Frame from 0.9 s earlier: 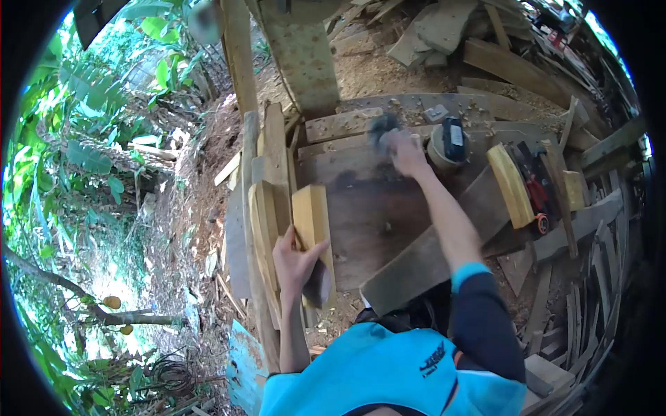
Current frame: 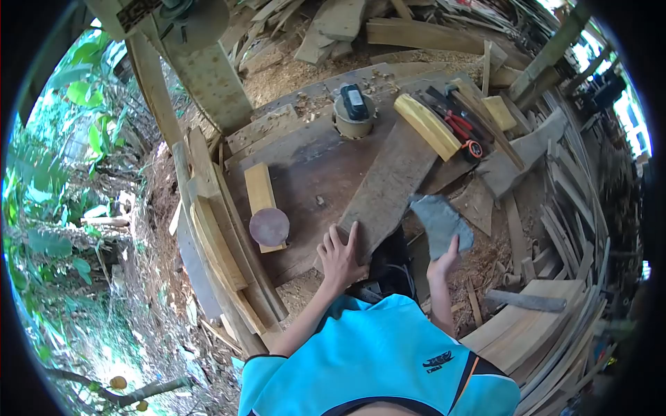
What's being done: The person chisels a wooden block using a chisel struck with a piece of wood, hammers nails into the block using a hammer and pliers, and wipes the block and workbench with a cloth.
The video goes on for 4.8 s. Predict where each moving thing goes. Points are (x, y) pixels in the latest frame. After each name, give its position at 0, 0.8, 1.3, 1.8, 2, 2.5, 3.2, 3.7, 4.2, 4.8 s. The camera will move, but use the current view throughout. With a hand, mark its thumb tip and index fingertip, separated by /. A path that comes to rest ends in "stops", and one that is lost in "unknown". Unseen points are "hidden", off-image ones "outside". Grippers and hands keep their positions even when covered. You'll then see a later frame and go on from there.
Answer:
grey cloth: (441, 223) (374, 258) (384, 275) (391, 286) (398, 305) (393, 298) (438, 324) (478, 336) (463, 278) (392, 209)
left hand: (364, 265)/(356, 223) (336, 253)/(333, 211) (342, 249)/(332, 211) (341, 248)/(333, 211) (340, 247)/(331, 210) (342, 246)/(332, 209) (350, 250)/(337, 214) (452, 303)/(450, 294) (466, 284)/(463, 274) (405, 199)/(399, 198)
right hand: (458, 234)/(454, 228) (393, 251)/(385, 252) (414, 300)/(412, 297) (391, 295)/(397, 283) (398, 309)/(406, 301) (389, 302)/(408, 300) (436, 327)/(444, 327) (478, 336)/(479, 333) (483, 314)/(477, 308) (514, 291)/(511, 291)

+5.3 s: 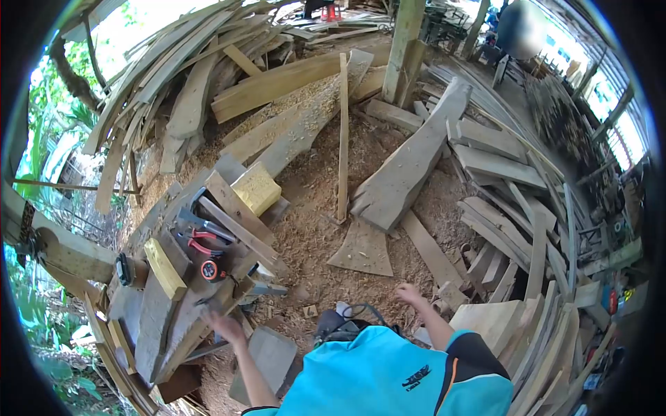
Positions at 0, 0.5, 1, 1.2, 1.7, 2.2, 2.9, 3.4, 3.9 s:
grey cloth: (209, 307) (205, 340) (274, 274) (260, 296) (256, 236) (284, 166) (271, 176) (234, 170) (213, 138)
left hand: (219, 315)/(209, 307) (209, 338)/(199, 336) (283, 285)/(274, 271) (265, 298)/(256, 288) (263, 248)/(254, 238) (241, 213)/(214, 223) (230, 195)/(209, 204) (243, 175)/(231, 181) (233, 182)/(207, 196)
right hand: (395, 290)/(394, 291) (366, 294)/(365, 296) (308, 225)/(308, 225) (280, 237)/(278, 236) (283, 205)/(265, 195) (272, 164)/(272, 161) (260, 181)/(261, 168) (242, 166)/(233, 170) (221, 141)/(215, 143)

